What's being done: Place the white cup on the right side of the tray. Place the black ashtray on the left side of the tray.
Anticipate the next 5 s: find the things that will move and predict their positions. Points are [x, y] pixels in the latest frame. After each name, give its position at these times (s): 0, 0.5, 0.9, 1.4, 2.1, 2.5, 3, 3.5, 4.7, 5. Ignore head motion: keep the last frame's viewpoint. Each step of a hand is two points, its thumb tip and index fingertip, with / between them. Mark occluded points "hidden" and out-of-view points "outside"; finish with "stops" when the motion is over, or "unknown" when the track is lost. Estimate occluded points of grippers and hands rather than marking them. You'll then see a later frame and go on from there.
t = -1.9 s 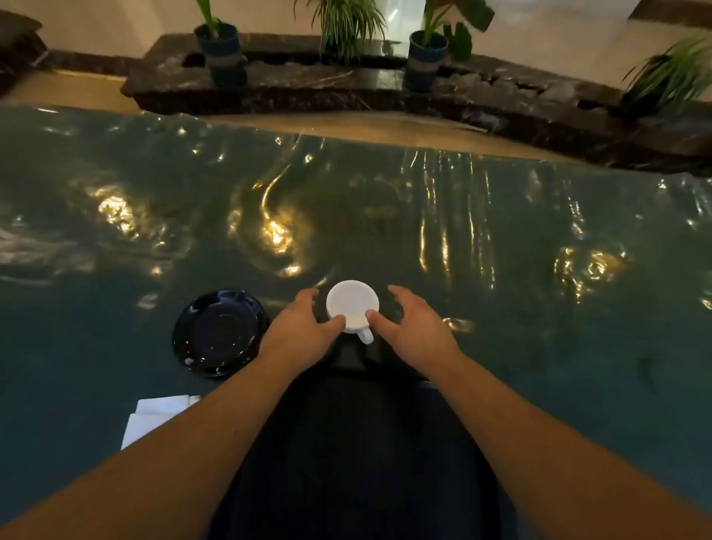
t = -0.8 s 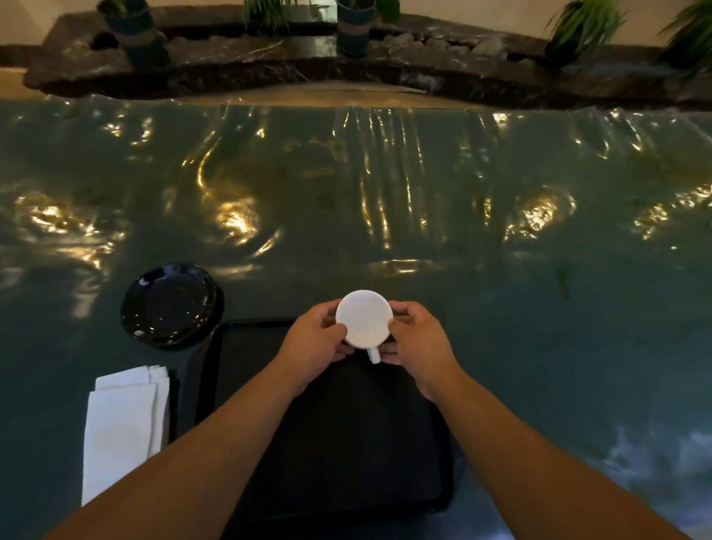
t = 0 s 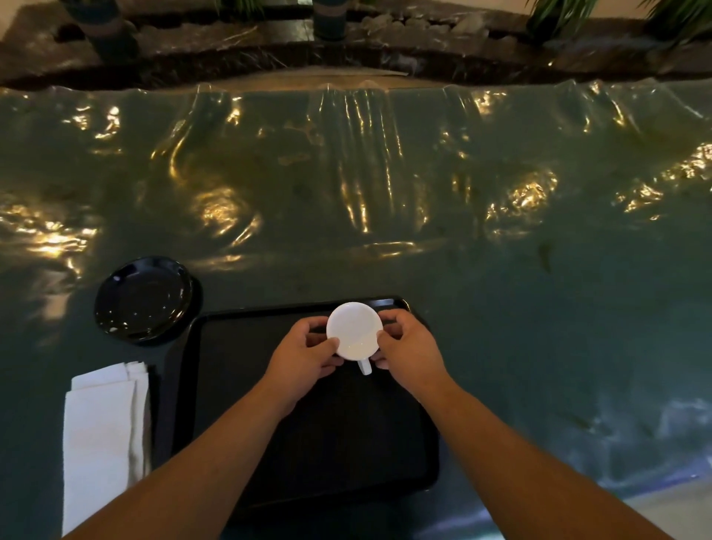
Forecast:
white cup: [355, 332] [380, 323] [390, 318] stops
round black ashtray: [144, 298] [144, 298] [144, 298] [144, 298] [145, 296] [148, 297] [187, 296] [261, 358] [270, 359] [269, 349]
left hand: [337, 338]/[329, 319] [363, 326]/[355, 308] [371, 321]/[363, 305] [370, 320]/[359, 306] [129, 290]/[100, 272] [113, 303]/[96, 293] [140, 311]/[131, 296] [218, 363]/[211, 350] [229, 388]/[223, 370] [228, 377]/[221, 359]
right hand: [381, 332]/[378, 316] [408, 325]/[406, 305] [417, 322]/[416, 309] [417, 321]/[416, 308] [187, 294]/[207, 254] [168, 285]/[201, 256] [226, 282]/[218, 268] [305, 351]/[299, 333] [312, 364]/[310, 362] [309, 353]/[308, 351]

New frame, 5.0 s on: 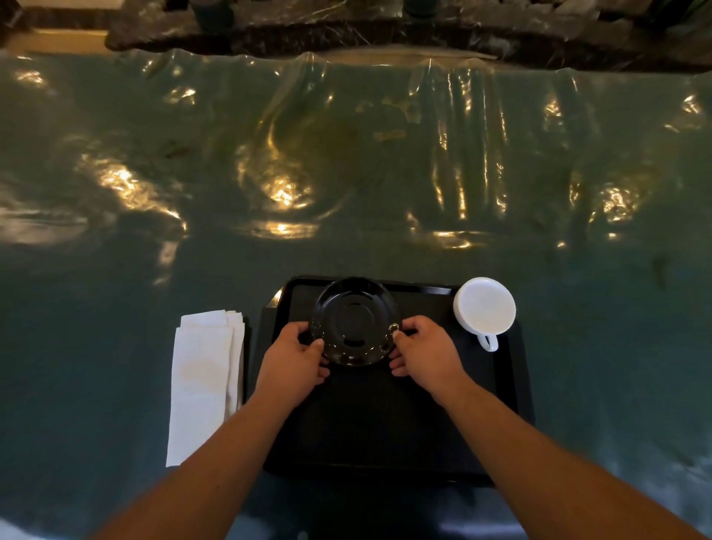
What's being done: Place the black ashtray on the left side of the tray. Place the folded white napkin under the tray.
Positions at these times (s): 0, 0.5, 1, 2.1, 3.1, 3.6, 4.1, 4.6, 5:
folded white napkin: [206, 386] [206, 386] [206, 386] [187, 369] [245, 355] [381, 360] [379, 398] [360, 417] [360, 412]
left hand: [317, 341]/[309, 324] [255, 315]/[242, 302] [180, 373]/[159, 367] [170, 336]/[164, 316] [249, 323]/[251, 300] [333, 359]/[331, 345] [323, 384]/[321, 361] [307, 401]/[302, 370] [333, 441]/[347, 410]
right hand: [395, 332]/[394, 330] [301, 313]/[309, 293] [202, 331]/[204, 292] [184, 373]/[193, 330] [275, 282]/[293, 259] [426, 324]/[420, 315] [431, 384]/[432, 369] [411, 408]/[419, 383] [396, 450]/[388, 418]

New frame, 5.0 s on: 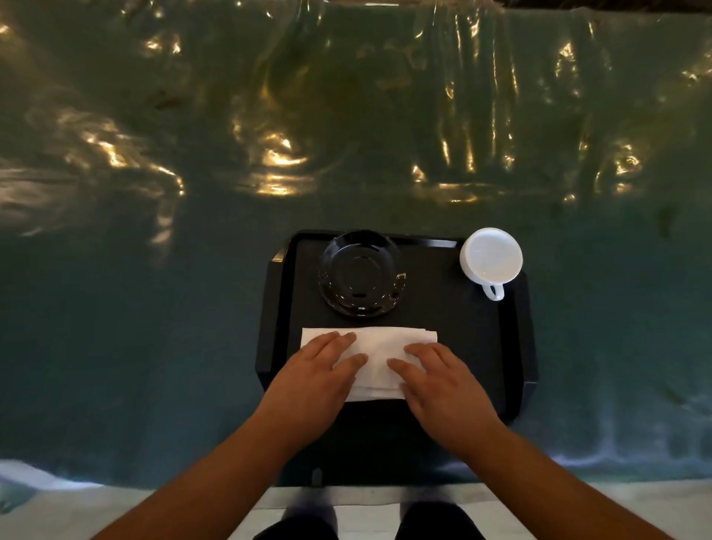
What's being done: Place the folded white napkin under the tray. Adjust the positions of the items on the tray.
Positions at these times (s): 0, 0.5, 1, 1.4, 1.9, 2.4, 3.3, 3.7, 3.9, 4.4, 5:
white cup: [491, 258] [491, 258] [491, 258] [491, 258] [491, 258] [490, 256] [454, 257] stops
round black ashtray: [363, 274] [363, 274] [363, 274] [364, 274] [379, 274] stops
folded white napkin: [369, 362] [358, 368] [358, 374] [356, 376] [356, 376] [356, 376] [356, 376] [359, 374] [362, 376] [403, 372] [407, 365]
left hand: [345, 388]/[357, 360] [318, 407]/[337, 371] [327, 377]/[334, 358] [329, 285]/[314, 270] [341, 282]/[327, 263] [350, 263]/[328, 246] [349, 280]/[327, 246] [332, 366]/[319, 343] [332, 358]/[326, 350] [379, 345]/[374, 336] [388, 364]/[380, 345]
right hand: [406, 395]/[397, 366] [392, 396]/[382, 373] [391, 378]/[382, 357] [404, 282]/[413, 270] [438, 288]/[440, 298] [520, 257]/[510, 241] [496, 261]/[510, 241] [397, 368]/[401, 333] [405, 353]/[406, 343] [453, 357]/[456, 342] [432, 359]/[436, 342]

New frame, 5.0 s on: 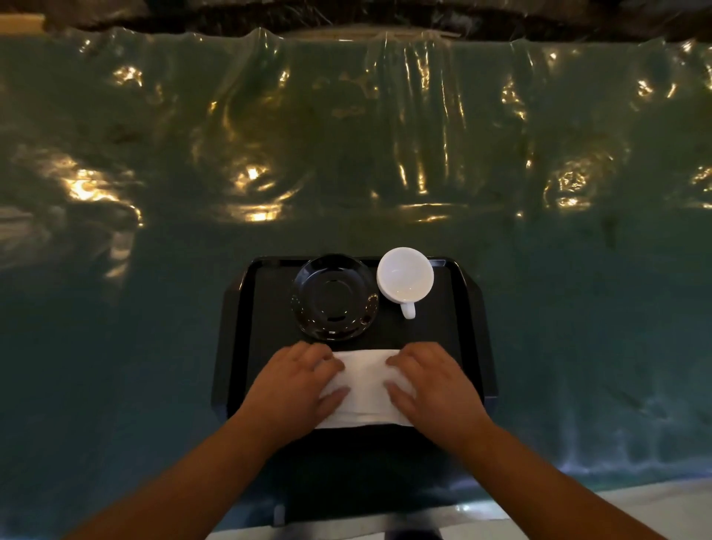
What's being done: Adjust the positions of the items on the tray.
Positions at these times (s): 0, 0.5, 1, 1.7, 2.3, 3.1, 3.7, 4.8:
round black ashtray: [335, 297] [332, 297] [320, 299] stops
folded white napkin: [363, 387] [357, 389] [357, 389] [350, 388] [350, 390] [346, 384] [345, 370] [343, 361]
left hand: [343, 388]/[337, 369] [294, 315]/[287, 303] [336, 376]/[327, 357] [332, 414]/[325, 404] [312, 426]/[316, 415] [325, 422]/[318, 407] [325, 408]/[325, 390] [321, 402]/[321, 357]
right hand: [387, 380]/[392, 362] [401, 307]/[407, 320] [407, 353]/[425, 340] [385, 407]/[395, 384] [391, 408]/[392, 401] [378, 418]/[385, 406] [378, 408]/[369, 381] [366, 395]/[364, 346]

